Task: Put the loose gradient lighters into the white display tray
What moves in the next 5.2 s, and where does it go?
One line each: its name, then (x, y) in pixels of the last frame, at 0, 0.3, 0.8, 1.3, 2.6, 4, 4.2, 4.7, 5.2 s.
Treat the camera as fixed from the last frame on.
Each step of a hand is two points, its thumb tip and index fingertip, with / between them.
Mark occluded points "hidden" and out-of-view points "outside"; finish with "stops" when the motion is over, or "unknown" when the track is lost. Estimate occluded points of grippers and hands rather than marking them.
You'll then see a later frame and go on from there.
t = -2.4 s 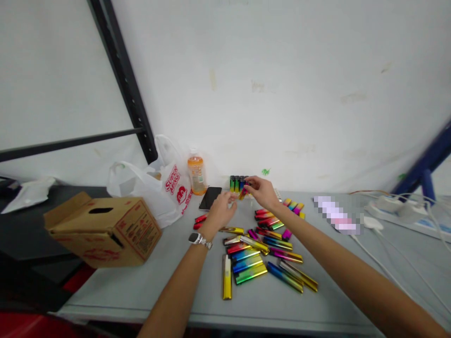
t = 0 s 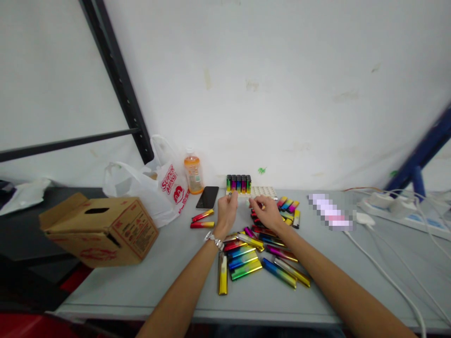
silver-gold gradient lighter: (230, 197) (233, 198) (235, 199) (233, 198) (229, 187) hidden hidden hidden hidden
red-gold gradient lighter: (202, 216) (202, 216) (202, 216) (202, 216) (229, 201) (227, 202) (226, 201) (230, 203) (228, 205)
left hand: (237, 191)/(235, 207) (239, 191)/(236, 207) (240, 193)/(238, 207) (229, 195)/(232, 196) (234, 202)/(237, 199) (225, 191)/(231, 208) (223, 190)/(230, 208) (224, 190)/(236, 207) (222, 195)/(235, 195)
right hand: (250, 200)/(252, 211) (250, 200)/(251, 211) (246, 201)/(245, 201) (233, 194)/(235, 193) (226, 183)/(229, 182) (250, 198)/(248, 213) (250, 198)/(248, 214) (244, 201)/(246, 211) (230, 194)/(235, 195)

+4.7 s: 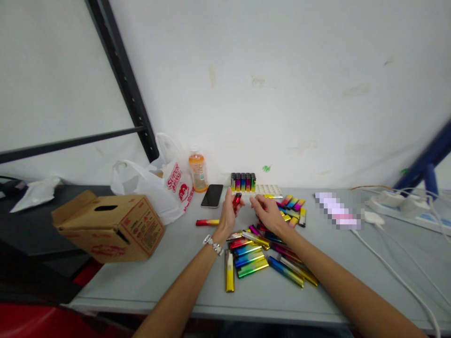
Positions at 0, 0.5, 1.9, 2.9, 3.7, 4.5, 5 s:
red-gold gradient lighter: (237, 201) (235, 202) (236, 184) hidden hidden hidden hidden
red-gold gradient lighter: (207, 223) (207, 223) (233, 208) (250, 194) (236, 197) (246, 200) (245, 200)
left hand: (231, 188)/(242, 205) (228, 193)/(240, 192) (237, 211)/(238, 209) (249, 191)/(245, 193) (245, 186)/(245, 192) (253, 198)/(246, 186) (250, 200)/(246, 188)
right hand: (250, 199)/(253, 209) (236, 192)/(241, 193) (235, 184)/(234, 180) (262, 199)/(259, 204) stops

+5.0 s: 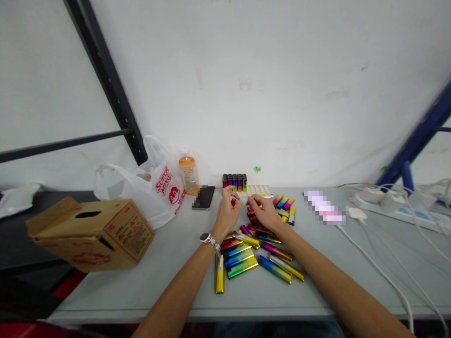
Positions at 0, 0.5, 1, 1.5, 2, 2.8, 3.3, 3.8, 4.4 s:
red-gold gradient lighter: (233, 202) (238, 203) (233, 186) (229, 186) hidden hidden hidden hidden hidden
white-gold gradient lighter: (247, 238) (247, 238) (247, 238) (243, 221) (231, 198) (232, 199) (231, 199) (242, 203) (237, 186)
left hand: (239, 201)/(236, 189) (234, 194)/(237, 189) (240, 234)/(235, 228) (242, 226)/(235, 224) (233, 195)/(230, 195) (238, 194)/(234, 209) (237, 196)/(234, 208) (238, 196)/(241, 204) (247, 234)/(245, 225)
right hand: (249, 198)/(248, 207) (236, 204)/(234, 202) (233, 185)/(232, 183) (231, 184)/(228, 184) (233, 184)/(231, 178) (248, 198)/(245, 206) (247, 199)/(245, 207) (242, 201)/(242, 199) (236, 185)/(236, 184)

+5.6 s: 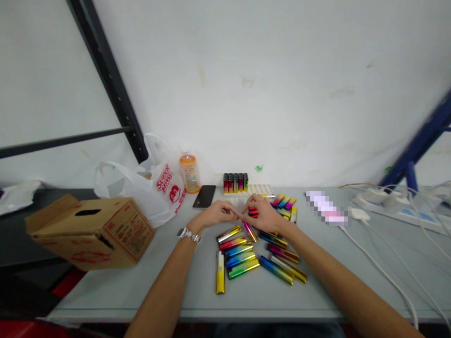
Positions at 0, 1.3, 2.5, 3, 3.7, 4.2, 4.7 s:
magenta-gold gradient lighter: (249, 230) (261, 197) (257, 196) (242, 186) (241, 185) hidden hidden
silver-gold gradient lighter: (229, 234) (240, 225) (243, 220) (239, 221) (238, 203) (236, 195) (260, 192)
left hand: (240, 220)/(240, 219) (248, 214)/(241, 220) (245, 225)/(242, 222) (244, 225)/(241, 221) (243, 206)/(242, 203) (237, 193)/(234, 195) (245, 199)/(243, 208)
right hand: (241, 218)/(243, 216) (254, 194)/(258, 206) (250, 196)/(252, 202) (243, 187)/(241, 185) (239, 186)/(237, 178) (245, 198)/(245, 198) (260, 186)/(254, 193)

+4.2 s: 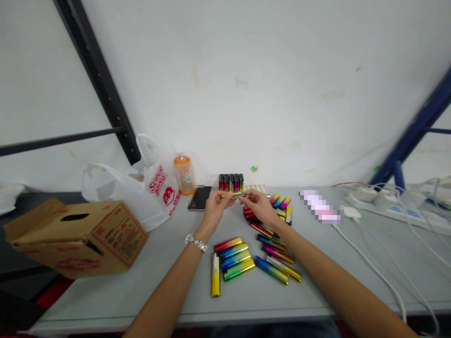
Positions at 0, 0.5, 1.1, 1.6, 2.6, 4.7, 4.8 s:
silver-gold gradient lighter: (231, 195) (253, 193) (260, 196) (256, 196) (243, 186) hidden hidden
red-gold gradient lighter: hidden hidden hidden hidden (253, 206) (264, 198) (262, 198)
left hand: (233, 193)/(229, 196) (240, 199)/(239, 208) (246, 208)/(244, 212) (252, 220)/(255, 216) (247, 220)/(246, 217) (247, 212)/(250, 210) (247, 212)/(250, 209)
right hand: (240, 199)/(240, 199) (255, 186)/(249, 193) (261, 185)/(258, 202) (252, 188)/(254, 191) (243, 184)/(241, 183) (265, 187)/(261, 202) (262, 188)/(260, 197)

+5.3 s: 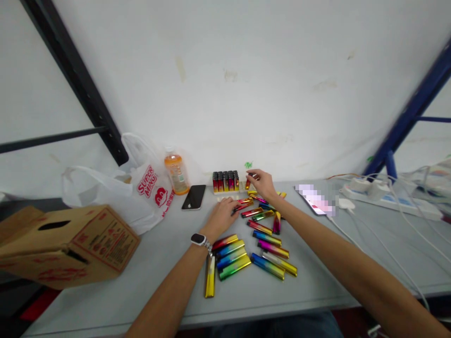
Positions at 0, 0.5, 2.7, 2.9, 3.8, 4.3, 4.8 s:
red-gold gradient lighter: (248, 182) (240, 178) stops
red-gold gradient lighter: (244, 205) (244, 205) (255, 197) (256, 198) (250, 178) (245, 176) (245, 177)
left hand: (238, 211)/(242, 208) (239, 209)/(241, 207) (239, 208)/(242, 201) (239, 209)/(242, 202) (236, 210)/(238, 209) (237, 209)/(238, 208) (238, 199)/(237, 200)
right hand: (248, 176)/(247, 173) (242, 173)/(241, 173) (255, 185)/(254, 204) (255, 187)/(254, 203) (248, 177)/(247, 172) (244, 174)/(244, 173) (245, 176)/(244, 170)

